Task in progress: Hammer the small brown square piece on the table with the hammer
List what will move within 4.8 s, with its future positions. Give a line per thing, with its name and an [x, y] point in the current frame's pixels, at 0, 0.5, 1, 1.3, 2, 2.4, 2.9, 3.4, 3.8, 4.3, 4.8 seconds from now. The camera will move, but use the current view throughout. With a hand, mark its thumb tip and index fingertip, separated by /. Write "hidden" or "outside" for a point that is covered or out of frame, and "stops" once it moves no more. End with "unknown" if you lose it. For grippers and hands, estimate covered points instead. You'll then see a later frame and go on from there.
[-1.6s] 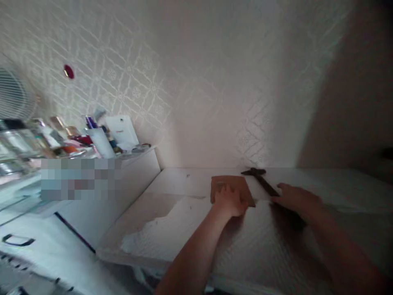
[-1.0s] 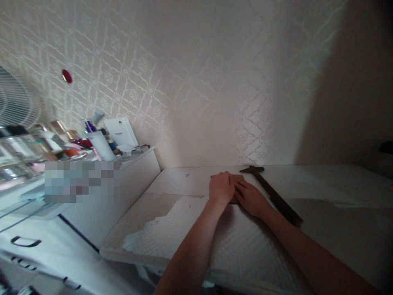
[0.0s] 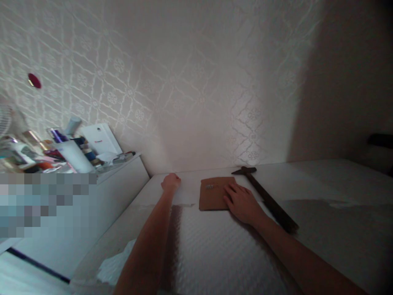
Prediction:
dark hammer: [263, 193] [263, 193] [263, 193] [263, 193] [263, 193] [263, 193] [264, 192] [252, 181] [241, 189] stops
small metal nail: [185, 174] [189, 170] [214, 175] [210, 178] [214, 185] [214, 185] [213, 185] [212, 186] [212, 186] hidden hidden
left hand: [178, 181]/[179, 180] [189, 170]/[189, 171] [210, 170]/[211, 172] [208, 175]/[209, 175] [213, 184]/[215, 182] [213, 185]/[214, 181] [212, 185]/[213, 181] [209, 183]/[214, 181] [208, 187]/[212, 179] stops
right hand: [225, 196]/[225, 188] [225, 196]/[224, 188] [225, 196]/[224, 189] [224, 196]/[224, 189] [225, 197]/[224, 190] [225, 197]/[224, 190] [261, 194]/[261, 183] [251, 184]/[254, 172] [240, 192]/[229, 182] [238, 195]/[228, 188] [238, 194]/[229, 186]

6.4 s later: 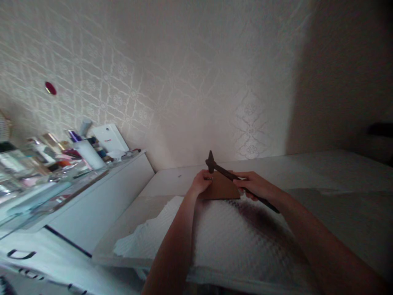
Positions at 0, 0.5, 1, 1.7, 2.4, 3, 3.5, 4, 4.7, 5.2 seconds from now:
right hand: [234, 182]/[226, 175] [235, 182]/[228, 176] [233, 184]/[225, 178] [229, 187]/[221, 183] [229, 187]/[221, 182] [230, 186]/[221, 181] [230, 185]/[221, 180] [235, 182]/[227, 178] [234, 185]/[226, 180] [234, 184]/[226, 181]

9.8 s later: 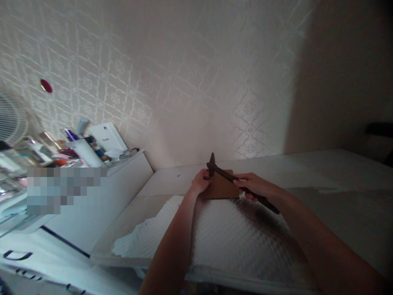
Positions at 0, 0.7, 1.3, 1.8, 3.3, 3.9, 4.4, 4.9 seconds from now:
left hand: [212, 181]/[211, 172] [213, 182]/[211, 171] [212, 182]/[212, 171] [229, 187]/[231, 184] unknown

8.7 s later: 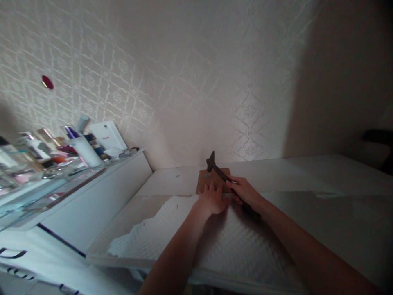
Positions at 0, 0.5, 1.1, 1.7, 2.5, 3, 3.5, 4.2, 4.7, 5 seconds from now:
dark hammer: [228, 181] [228, 182] [229, 182] [228, 182] [229, 182] [229, 183] [250, 178] [256, 181] [254, 183] [254, 183]
right hand: [226, 183]/[221, 179] [226, 183]/[221, 182] [227, 183]/[222, 183] [226, 183]/[221, 184] [226, 183]/[223, 186] [226, 183]/[221, 184] [248, 181]/[249, 179] [254, 181]/[258, 177] unknown

